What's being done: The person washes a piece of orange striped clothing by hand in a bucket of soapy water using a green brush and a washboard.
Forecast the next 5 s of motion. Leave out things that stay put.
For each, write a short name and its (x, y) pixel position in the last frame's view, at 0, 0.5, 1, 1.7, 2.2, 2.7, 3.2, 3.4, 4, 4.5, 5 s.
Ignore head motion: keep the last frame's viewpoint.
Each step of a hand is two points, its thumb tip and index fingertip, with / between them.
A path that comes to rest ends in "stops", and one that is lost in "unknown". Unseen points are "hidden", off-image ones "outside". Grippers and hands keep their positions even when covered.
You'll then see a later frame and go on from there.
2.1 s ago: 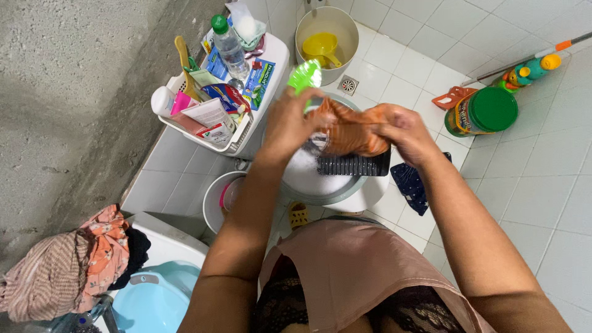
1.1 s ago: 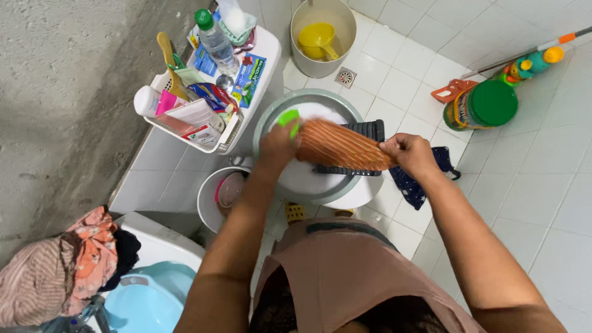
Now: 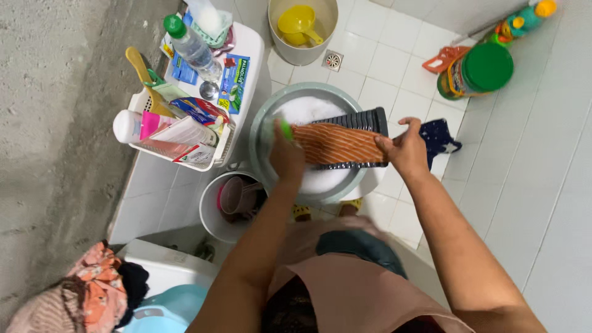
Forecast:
orange striped garment: (338, 144) (340, 143) (342, 148) (344, 148) (343, 156) (350, 161) (345, 159) (333, 149) (350, 157) (365, 142) (338, 137)
green scrub brush: (285, 130) (315, 127) (322, 126) (334, 136) (338, 109) (305, 103) (315, 134) (363, 147) (348, 138) (350, 105) (289, 91)
left hand: (292, 137)/(275, 118) (327, 135)/(313, 112) (330, 136)/(316, 112) (337, 140)/(323, 120) (354, 141)/(350, 135) (319, 130)/(318, 103) (323, 143)/(311, 117) (360, 160)/(351, 132) (350, 146)/(340, 121) (372, 144)/(361, 142) (336, 106)/(324, 107)
right hand: (377, 139)/(401, 126) (383, 145)/(392, 144) (379, 147)/(389, 147) (379, 146)/(396, 142) (367, 154)/(368, 145) (385, 150)/(388, 157) (403, 156)/(409, 163) (402, 153)/(407, 161) (403, 155)/(408, 163) (376, 135)/(374, 133) (382, 145)/(380, 145)

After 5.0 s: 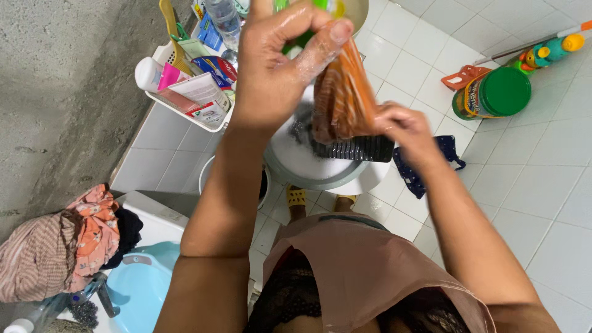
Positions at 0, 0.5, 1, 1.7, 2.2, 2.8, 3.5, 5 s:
orange striped garment: (342, 97) (356, 137) (361, 143) (350, 142) (362, 134) (347, 119) (358, 141) (361, 124)
green scrub brush: (303, 17) (285, 114) (342, 110) (348, 133) (370, 103) (297, 33) (297, 111) (363, 35)
left hand: (344, 37)/(333, 44) (295, 128)/(293, 104) (352, 136)/(336, 107) (355, 148)/(348, 118) (375, 136)/(373, 128) (312, 69)/(304, 74) (309, 123)/(294, 103) (377, 91)/(368, 87)
right hand: (383, 123)/(381, 124) (403, 141)/(404, 150) (397, 139)/(397, 145) (398, 146)/(402, 152) (387, 133)/(380, 123) (410, 138)/(407, 137) (407, 144)/(408, 156) (374, 133)/(368, 136)

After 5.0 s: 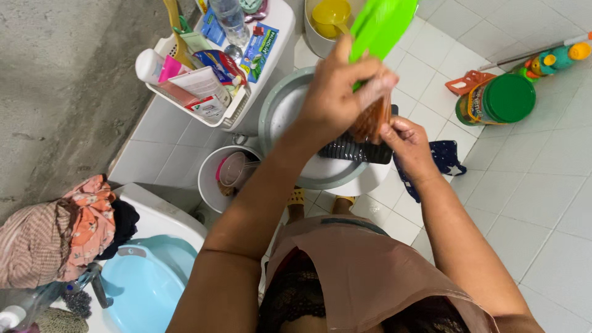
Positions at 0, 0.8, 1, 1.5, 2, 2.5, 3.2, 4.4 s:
orange striped garment: (372, 118) (342, 130) (351, 134) (352, 128) (349, 129) (360, 133) (362, 113) (366, 136)
green scrub brush: (382, 26) (372, 127) (318, 109) (336, 112) (325, 116) (348, 64) (298, 78) (358, 116)
left hand: (394, 83)/(383, 80) (369, 144)/(371, 117) (318, 127)/(320, 109) (342, 128)/(349, 111) (329, 125)/(330, 111) (365, 106)/(361, 101) (298, 104)/(298, 85) (361, 137)/(352, 103)
right hand: (383, 128)/(376, 132) (399, 148)/(404, 157) (403, 151)/(408, 158) (400, 148)/(405, 157) (398, 144)/(401, 150) (372, 122)/(370, 118) (394, 102)/(387, 100) (402, 143)/(399, 140)

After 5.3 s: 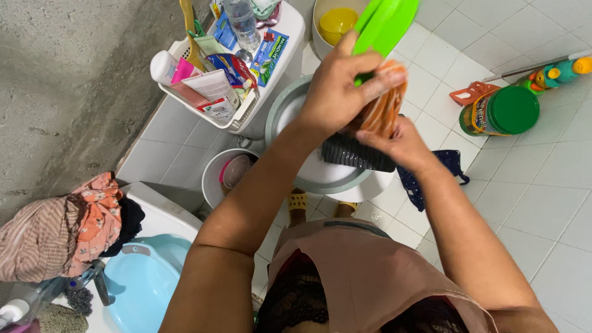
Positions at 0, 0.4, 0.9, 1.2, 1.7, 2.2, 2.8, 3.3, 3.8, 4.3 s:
orange striped garment: (381, 106) (363, 125) (358, 139) (357, 140) (358, 140) (370, 126) (355, 137) (364, 144) (365, 143) (370, 140)
green scrub brush: (385, 24) (299, 67) (368, 133) (359, 114) (316, 108) (370, 63) (315, 79) (294, 125) (327, 125) (346, 122)
left hand: (398, 81)/(387, 73) (325, 97)/(320, 82) (358, 146)/(360, 116) (363, 133)/(356, 105) (333, 131)/(329, 112) (377, 116)/(374, 104) (313, 108)/(317, 72) (311, 139)/(297, 122) (332, 139)/(324, 112) (365, 150)/(354, 119)
right hand: (363, 136)/(361, 123) (413, 143)/(414, 141) (404, 154)/(408, 158) (399, 153)/(403, 157) (397, 147)/(402, 149) (354, 148)/(353, 142) (360, 126)/(365, 125) (392, 145)/(399, 143) (398, 147)/(401, 141) (401, 147)/(404, 140)

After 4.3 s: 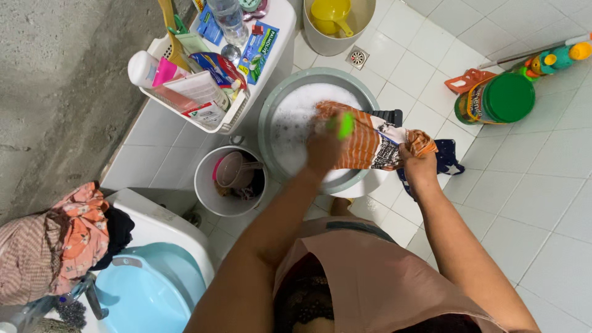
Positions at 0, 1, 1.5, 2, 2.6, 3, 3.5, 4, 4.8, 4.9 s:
orange striped garment: (368, 139) (363, 134) (363, 128) (371, 136) (382, 122) (344, 142) (388, 141) (361, 134) (375, 142) (376, 132)
green scrub brush: (344, 125) (387, 162) (389, 139) (377, 131) (379, 186) stops
left hand: (364, 150)/(352, 119) (373, 164)/(370, 138) (375, 151)/(371, 122) (368, 143)/(363, 115) (356, 144)/(346, 121) (378, 116)/(394, 112) (371, 161)/(358, 128) (407, 127)/(407, 120) (390, 117)/(380, 117) (394, 101)/(395, 101)
right hand: (401, 146)/(404, 138) (403, 145)/(407, 135) (401, 145)/(406, 136) (401, 145)/(404, 139) (401, 118)/(400, 114) (382, 116)/(376, 119) (422, 107)/(415, 112) (384, 118)/(372, 119) (380, 157)/(375, 149) (368, 162)/(379, 162)

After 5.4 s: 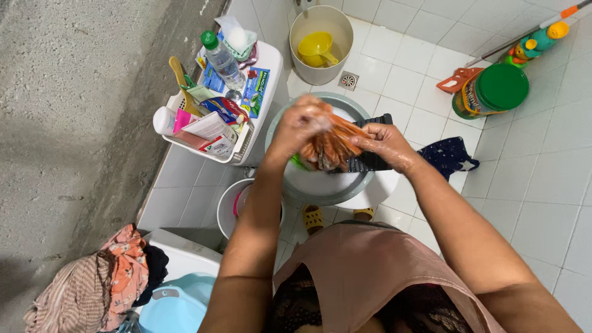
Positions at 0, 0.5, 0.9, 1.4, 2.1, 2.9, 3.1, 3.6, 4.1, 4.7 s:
orange striped garment: (331, 141) (355, 142) (348, 152) (349, 136) (334, 152) (345, 155) (344, 143) (346, 143) (329, 156) (348, 137)
left hand: (327, 121)/(328, 121) (360, 115)/(350, 126) (347, 111)/(338, 116) (346, 135)/(339, 117) (382, 140)/(377, 136) (343, 133)/(336, 133) (354, 144)/(343, 119) (344, 126)/(337, 106) (379, 140)/(365, 125) (360, 158)/(339, 113)
right hand: (351, 137)/(352, 142) (358, 123)/(343, 131) (346, 126)/(337, 134) (350, 117)/(347, 120) (351, 124)/(343, 131) (328, 158)/(333, 148) (340, 135)/(341, 130) (361, 116)/(349, 121) (350, 123)/(339, 127) (353, 121)/(350, 123)

